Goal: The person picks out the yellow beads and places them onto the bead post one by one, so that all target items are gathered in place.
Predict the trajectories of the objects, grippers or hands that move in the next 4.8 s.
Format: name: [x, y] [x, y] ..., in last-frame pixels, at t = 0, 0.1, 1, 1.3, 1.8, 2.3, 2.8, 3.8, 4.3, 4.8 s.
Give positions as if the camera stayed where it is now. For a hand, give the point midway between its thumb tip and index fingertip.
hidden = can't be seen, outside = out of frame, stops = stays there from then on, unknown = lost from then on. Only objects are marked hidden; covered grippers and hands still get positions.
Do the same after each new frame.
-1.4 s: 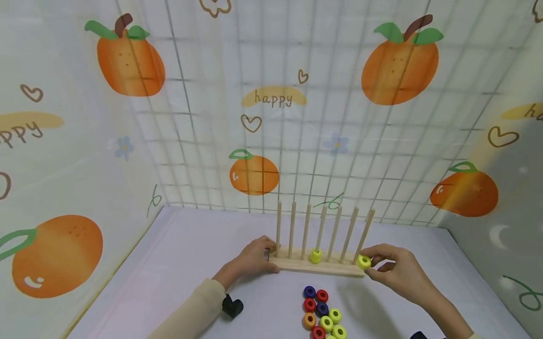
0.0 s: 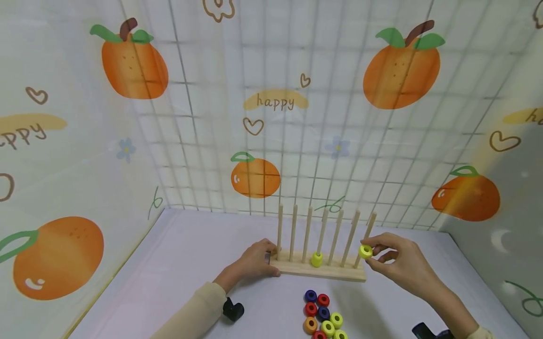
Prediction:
yellow bead: [366, 251] [365, 249] [361, 241] [356, 238] [349, 234] [344, 228] [341, 223] [329, 209] [326, 212] [318, 252]
right hand: [361, 253] [360, 251] [357, 243] [352, 240] [344, 235] [340, 230] [336, 224] [325, 210] stops

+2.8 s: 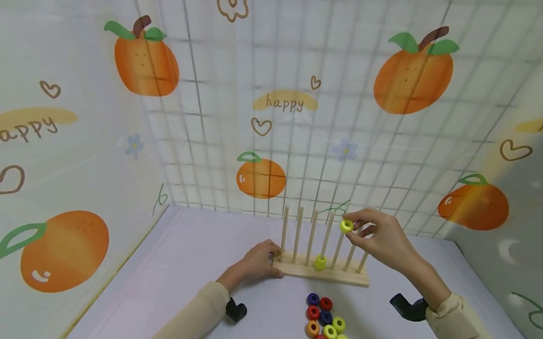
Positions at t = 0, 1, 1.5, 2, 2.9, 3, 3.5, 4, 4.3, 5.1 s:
yellow bead: [346, 226] [335, 212] [332, 215] [322, 254] stops
right hand: [343, 227] [332, 213] [331, 212] [333, 213] [357, 233] [359, 238] [365, 260] [361, 281] [354, 294] [341, 314]

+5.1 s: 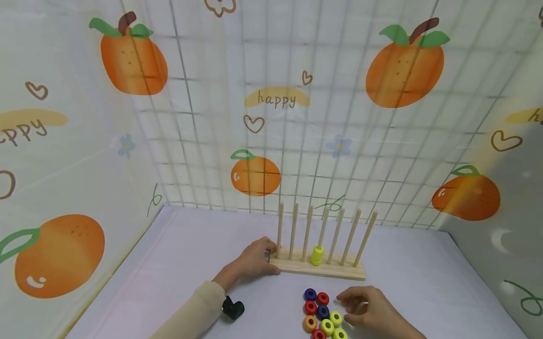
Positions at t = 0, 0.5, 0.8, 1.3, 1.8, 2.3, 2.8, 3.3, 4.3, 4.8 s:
yellow bead: [335, 318] [335, 318] [335, 317] [335, 317] [339, 315] [353, 302] [361, 292] [362, 283] [364, 268] [365, 262]
right hand: [338, 309] [333, 314] [331, 316] [329, 317] [333, 314] [347, 300] [354, 289] [355, 281] [358, 269] [360, 263]

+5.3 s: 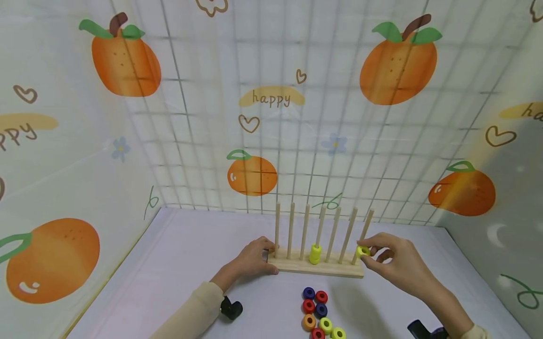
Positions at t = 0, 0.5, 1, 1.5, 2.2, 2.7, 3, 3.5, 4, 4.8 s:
yellow bead: [362, 252] [358, 244] [355, 234] [351, 228] [341, 214] [331, 208] [328, 204] [317, 244] stops
right hand: [356, 253] [351, 244] [351, 235] [346, 229] [336, 215] [327, 208] [323, 205] [321, 204] [328, 212] [346, 249]

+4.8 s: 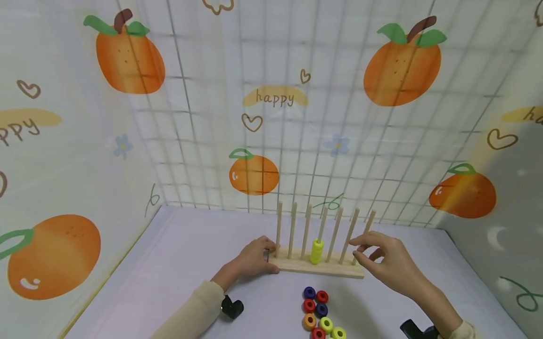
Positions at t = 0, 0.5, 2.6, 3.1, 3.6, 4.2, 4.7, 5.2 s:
yellow bead: hidden hidden [350, 338] [355, 335] [366, 319] [373, 297] [375, 281] [368, 270]
right hand: [348, 249] [353, 283] outside [348, 334] [358, 319] [365, 297] [369, 280] [362, 270]

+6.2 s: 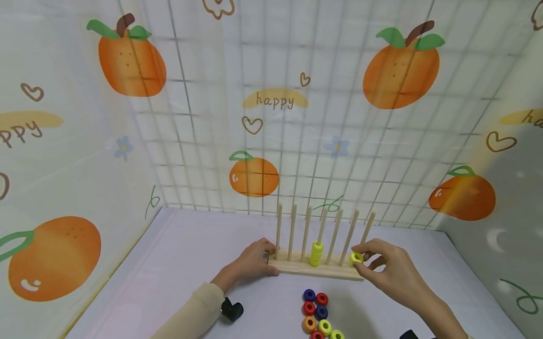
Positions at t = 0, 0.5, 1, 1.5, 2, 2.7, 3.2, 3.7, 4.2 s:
yellow bead: [357, 258] [351, 252] [347, 245] [342, 235] [339, 225] [333, 210] [328, 205] [319, 239] [319, 239]
right hand: [350, 260] [345, 254] [342, 245] [338, 237] [334, 226] [328, 210] [322, 206] [324, 206] [341, 213]

